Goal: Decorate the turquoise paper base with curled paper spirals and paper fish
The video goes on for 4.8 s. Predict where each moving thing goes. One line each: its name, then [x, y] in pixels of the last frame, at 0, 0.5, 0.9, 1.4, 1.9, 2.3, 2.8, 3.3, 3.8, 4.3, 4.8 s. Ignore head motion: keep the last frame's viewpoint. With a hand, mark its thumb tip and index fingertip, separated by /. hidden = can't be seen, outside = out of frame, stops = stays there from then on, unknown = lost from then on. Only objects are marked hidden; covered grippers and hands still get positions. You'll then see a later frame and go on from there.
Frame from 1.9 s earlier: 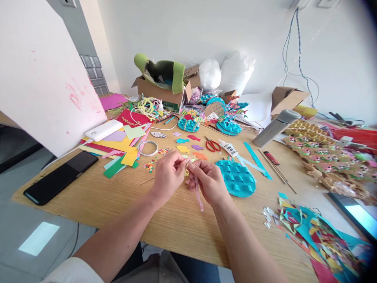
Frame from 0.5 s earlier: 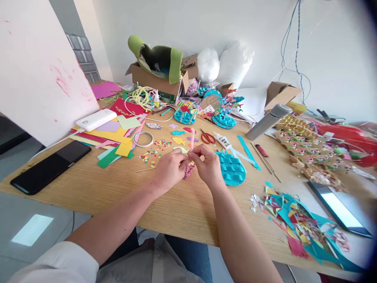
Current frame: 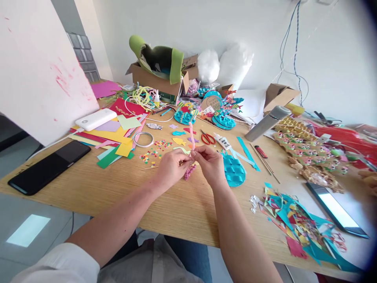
pink paper strip: [192, 138] [197, 140] [187, 162] [182, 168] [195, 140] [196, 142] [198, 158] [190, 149] [186, 150] [168, 139] [180, 144]
thin wooden skewer: [153, 167] hidden hidden hidden [155, 169] [158, 168] [162, 175] [167, 184] [177, 163] [171, 171] [200, 154]
left hand: [193, 161]/[193, 164] [190, 159]/[194, 160] [189, 152]/[188, 149] [184, 151]/[187, 150] [188, 163]/[196, 163] [200, 165]/[199, 167] [197, 160]/[193, 166] [191, 146]/[191, 145] [190, 147]/[188, 150] [170, 138]/[169, 139] [183, 143]/[180, 143]
right hand: [191, 152]/[192, 154] [194, 151]/[194, 154] [192, 156]/[189, 156] [189, 160]/[179, 158] [193, 154]/[195, 156] [195, 155]/[196, 156] [195, 156]/[195, 158] [192, 152]/[189, 151] [186, 155]/[182, 159] [175, 155]/[170, 158] [198, 153]/[188, 149]

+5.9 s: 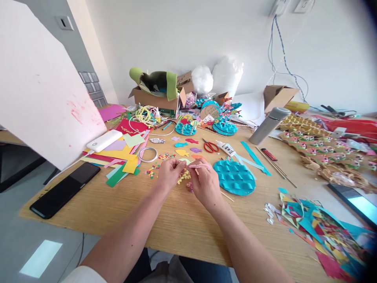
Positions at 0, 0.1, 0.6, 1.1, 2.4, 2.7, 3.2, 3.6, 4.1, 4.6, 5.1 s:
pink paper strip: [196, 166] [193, 169] [199, 166] [200, 162] [198, 164] [199, 169] [192, 178] [199, 169] [197, 165] [191, 177] [194, 171]
thin wooden skewer: [223, 193] [222, 193] [227, 193] [227, 186] [226, 184] [223, 177] [218, 176] [222, 180] [219, 167] stops
left hand: [190, 161]/[184, 170] [189, 160]/[182, 170] [189, 164]/[188, 166] [186, 167]/[189, 168] [186, 169]/[188, 170] [186, 168]/[188, 171] [187, 169]/[183, 174] [185, 168]/[189, 169] [183, 167]/[186, 170] [187, 168]/[181, 172] [190, 171]/[189, 167]

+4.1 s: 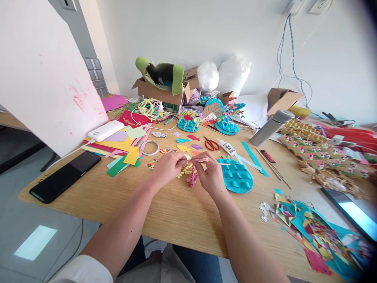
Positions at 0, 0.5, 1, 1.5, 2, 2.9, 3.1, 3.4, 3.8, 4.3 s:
pink paper strip: [199, 160] [192, 171] [196, 166] [198, 163] [191, 172] [195, 163] [194, 165] [187, 165] [191, 163] [193, 162]
thin wooden skewer: [220, 164] [220, 163] [219, 162] [221, 163] [216, 165] [220, 158] [219, 156] [217, 159] [215, 163] [220, 165]
left hand: [184, 161]/[187, 165] [189, 162]/[183, 166] [191, 166]/[190, 162] [186, 161]/[188, 163] [187, 159]/[183, 165] [186, 160]/[187, 164] [188, 160]/[187, 166] [186, 163]/[183, 166] [188, 164]/[191, 163] [185, 162]/[188, 165]
right hand: [195, 159]/[191, 163] [192, 169]/[185, 168] [195, 164]/[188, 164] [195, 161]/[191, 163] [194, 168]/[184, 167] [194, 162]/[190, 163] [195, 165]/[187, 165] [194, 170]/[185, 168] [194, 165]/[188, 167] [193, 161]/[192, 165]

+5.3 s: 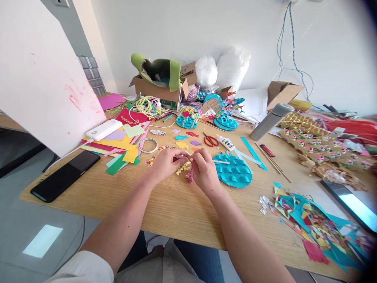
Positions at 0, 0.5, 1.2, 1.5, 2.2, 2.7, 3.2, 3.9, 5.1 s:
pink paper strip: [189, 158] [192, 157] [183, 160] [186, 158] [187, 158] [182, 160] [184, 156] [188, 158] [189, 156]
thin wooden skewer: [217, 161] [216, 158] [215, 154] [215, 156] [216, 156] [209, 148] [217, 154] [216, 159] hidden
left hand: [189, 161]/[190, 158] [184, 157]/[186, 160] [185, 158]/[182, 163] [187, 160]/[187, 159] [182, 157]/[186, 160] [185, 161]/[183, 163] [187, 161]/[189, 157] [184, 157]/[185, 161] [185, 157]/[187, 160]

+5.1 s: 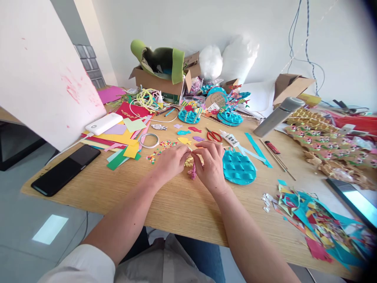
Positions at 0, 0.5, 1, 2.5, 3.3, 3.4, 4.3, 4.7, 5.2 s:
thin wooden skewer: hidden [214, 141] [203, 138] [204, 139] [207, 143] stops
left hand: [188, 153]/[189, 156] [192, 158]/[189, 160] [190, 151]/[189, 156] [190, 152]/[188, 157] [197, 152]/[188, 160] stops
right hand: [194, 154]/[193, 155] [196, 154]/[193, 156] [202, 149]/[198, 148] [191, 152]/[191, 151] [194, 151]/[198, 154] [195, 151]/[198, 152] [196, 153]/[194, 154] [195, 153]/[195, 154] [195, 153]/[198, 153]

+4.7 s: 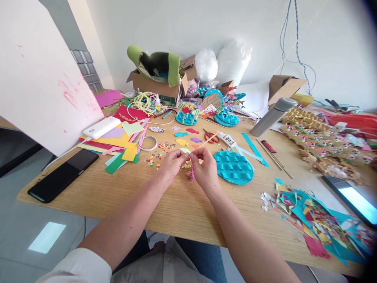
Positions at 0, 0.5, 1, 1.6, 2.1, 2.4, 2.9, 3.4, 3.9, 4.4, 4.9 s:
pink paper strip: [188, 155] [190, 155] [190, 155] [191, 152] [193, 152] [192, 152] [194, 152] [195, 151] [194, 151] [193, 151] [192, 153]
right hand: [193, 155]/[192, 155] [193, 155]/[196, 155] [191, 153]/[191, 158] [195, 148]/[191, 159] [194, 150]/[194, 160] [192, 152]/[194, 161] [193, 150]/[194, 161] [195, 148]/[195, 158] [207, 143]/[195, 153] [193, 149]/[194, 154] [192, 151]/[193, 156]

